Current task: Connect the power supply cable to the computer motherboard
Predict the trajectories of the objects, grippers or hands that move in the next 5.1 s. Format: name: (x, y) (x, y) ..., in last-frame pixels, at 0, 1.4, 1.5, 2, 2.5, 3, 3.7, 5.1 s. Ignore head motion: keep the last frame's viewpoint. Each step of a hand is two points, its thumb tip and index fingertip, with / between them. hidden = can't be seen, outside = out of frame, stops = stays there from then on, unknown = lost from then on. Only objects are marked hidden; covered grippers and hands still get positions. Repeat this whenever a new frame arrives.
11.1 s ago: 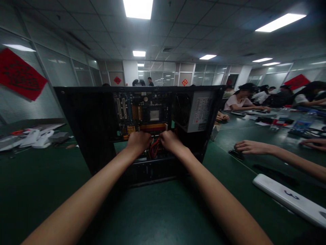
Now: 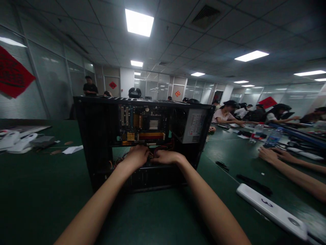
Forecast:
multicolored power cable bundle with black connector: (151, 155) (150, 145) (151, 145) (152, 143) (152, 143) (151, 144) (153, 144) (153, 145)
left hand: (149, 152)/(149, 154) (149, 140)/(146, 145) (149, 140)/(148, 145) (148, 146)/(152, 130) (150, 148)/(153, 128) (148, 153)/(154, 127) (151, 153)/(155, 126) (152, 153)/(156, 126)
right hand: (151, 162)/(156, 165) (151, 137)/(150, 142) (152, 133)/(151, 141) (152, 135)/(150, 131) (152, 135)/(146, 131) (148, 151)/(138, 135) (150, 149)/(141, 132) (155, 149)/(143, 135)

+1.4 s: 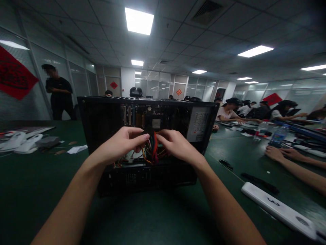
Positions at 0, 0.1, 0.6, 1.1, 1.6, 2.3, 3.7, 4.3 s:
left hand: (152, 139)/(149, 144) (153, 138)/(151, 144) (151, 145)/(155, 129) (154, 147)/(156, 127) (152, 152)/(157, 126) (154, 152)/(158, 124) (155, 152)/(159, 125) (160, 156)/(164, 135)
right hand: (154, 136)/(153, 141) (155, 132)/(154, 140) (156, 134)/(153, 130) (155, 133)/(149, 129) (151, 150)/(141, 134) (153, 148)/(145, 131) (159, 148)/(146, 134) (163, 151)/(156, 120)

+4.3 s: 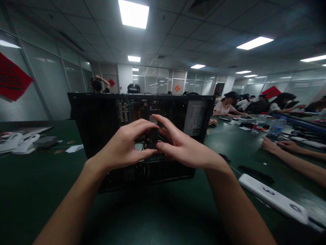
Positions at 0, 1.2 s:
right hand: (158, 146)/(151, 115) (154, 149)/(145, 123)

